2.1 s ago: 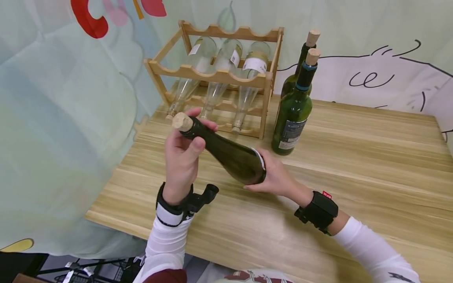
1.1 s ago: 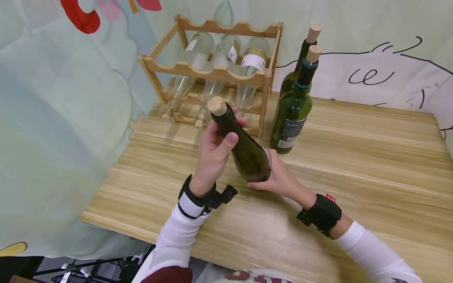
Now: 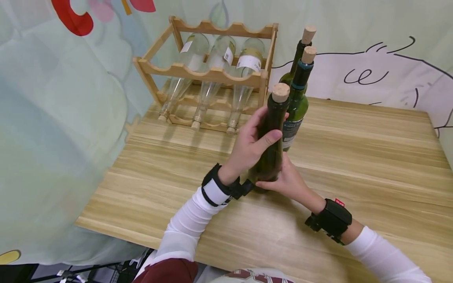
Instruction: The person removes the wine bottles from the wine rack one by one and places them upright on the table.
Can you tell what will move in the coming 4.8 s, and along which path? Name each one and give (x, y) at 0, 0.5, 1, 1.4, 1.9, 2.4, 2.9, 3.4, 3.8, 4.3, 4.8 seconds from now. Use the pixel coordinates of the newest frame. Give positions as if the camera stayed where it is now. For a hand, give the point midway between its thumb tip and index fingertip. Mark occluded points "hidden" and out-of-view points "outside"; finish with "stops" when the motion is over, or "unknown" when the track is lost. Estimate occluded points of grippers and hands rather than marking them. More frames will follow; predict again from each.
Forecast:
tall dark green tapered bottle: (270, 141) (276, 136) (282, 133) (285, 128) (288, 124) (291, 119) (293, 114) (294, 111) (296, 108) (297, 105) (297, 104)
green bottle with blue neck band: (296, 107) (296, 107) (296, 107) (296, 107) (296, 107) (306, 98) (309, 92) (311, 89) (312, 86) hidden hidden
green bottle with dark neck: (287, 77) (287, 77) (287, 77) (287, 77) (287, 77) (287, 75) (289, 71) (290, 69) (290, 67) stops
left hand: (272, 120) (278, 112) (285, 105) (288, 101) (291, 99) (293, 93) (295, 86) (297, 83) (298, 80) (299, 76) (299, 76)
right hand: (253, 164) (258, 158) (263, 153) (267, 149) (269, 145) (271, 140) (272, 136) (273, 132) (276, 129) (276, 125) (277, 124)

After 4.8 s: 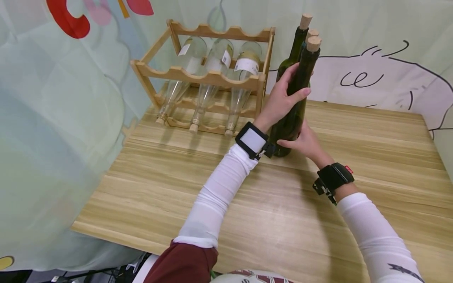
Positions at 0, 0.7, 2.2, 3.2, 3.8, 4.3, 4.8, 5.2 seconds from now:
left hand: (296, 79) (294, 79) (260, 106) (238, 121) (231, 125) stops
right hand: (275, 126) (275, 125) (274, 126) (275, 125) (275, 126) (276, 125) (280, 125) (285, 122)

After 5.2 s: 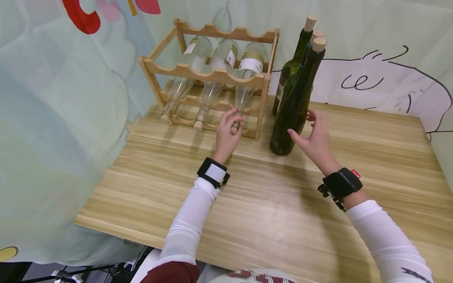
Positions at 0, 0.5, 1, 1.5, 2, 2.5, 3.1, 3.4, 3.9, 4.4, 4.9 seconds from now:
clear corked bottle with white label: (246, 83) (246, 83) (246, 83) (246, 83) (245, 84) (245, 86) (244, 90) (244, 92) (242, 95) (240, 99) (238, 103)
left hand: (234, 123) (233, 123) (233, 123) (233, 123) (233, 124) (232, 127) (229, 134) (227, 137) (223, 140) (216, 147) (214, 150)
right hand: (288, 121) (280, 116) (257, 93) (248, 82) stops

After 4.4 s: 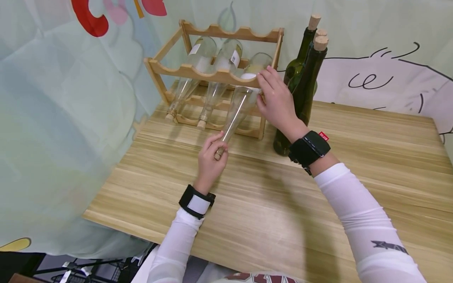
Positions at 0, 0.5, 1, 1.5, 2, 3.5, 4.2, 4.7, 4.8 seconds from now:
clear corked bottle with white label: (243, 99) (241, 103) (240, 104) (237, 110) (236, 112) (229, 122) (225, 128) (222, 134) (222, 134)
left hand: (219, 147) (216, 149) (217, 150) (213, 157) (211, 159) (201, 158) (203, 165) (203, 173) (204, 173)
right hand: (249, 85) (249, 85) (249, 85) (249, 85) (248, 85) (240, 106) (222, 120) (220, 126) (220, 126)

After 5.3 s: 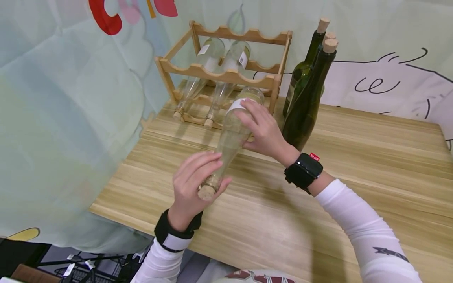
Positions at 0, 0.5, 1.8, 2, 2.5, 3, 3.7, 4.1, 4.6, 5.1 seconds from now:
clear corked bottle with white label: (233, 133) (233, 141) (242, 159) (242, 160) (243, 159) (249, 150) (269, 136) (277, 130) (280, 120) (283, 116)
left hand: (219, 168) (221, 167) (229, 162) (229, 161) (229, 158) (239, 143) (266, 124) (274, 121) (276, 109) (278, 108)
right hand: (228, 126) (226, 134) (241, 153) (241, 156) (240, 157) (247, 151) (260, 140) (265, 137) (267, 132) (268, 132)

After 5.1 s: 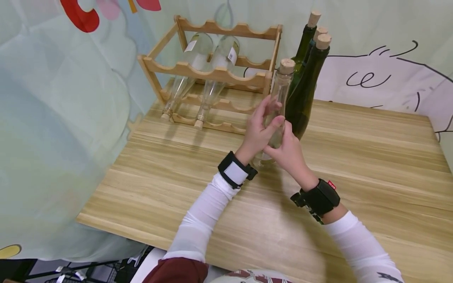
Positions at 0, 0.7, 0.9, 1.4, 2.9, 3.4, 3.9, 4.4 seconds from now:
tall dark green tapered bottle: (301, 101) (307, 98) (311, 96) (316, 94) (329, 90) stops
clear corked bottle with white label: (275, 116) (282, 115) (285, 113) (291, 111) (298, 99) stops
left hand: (270, 107) (275, 108) (278, 108) (283, 106) (290, 94) stops
right hand: (260, 132) (266, 132) (268, 132) (274, 130) (280, 118) stops

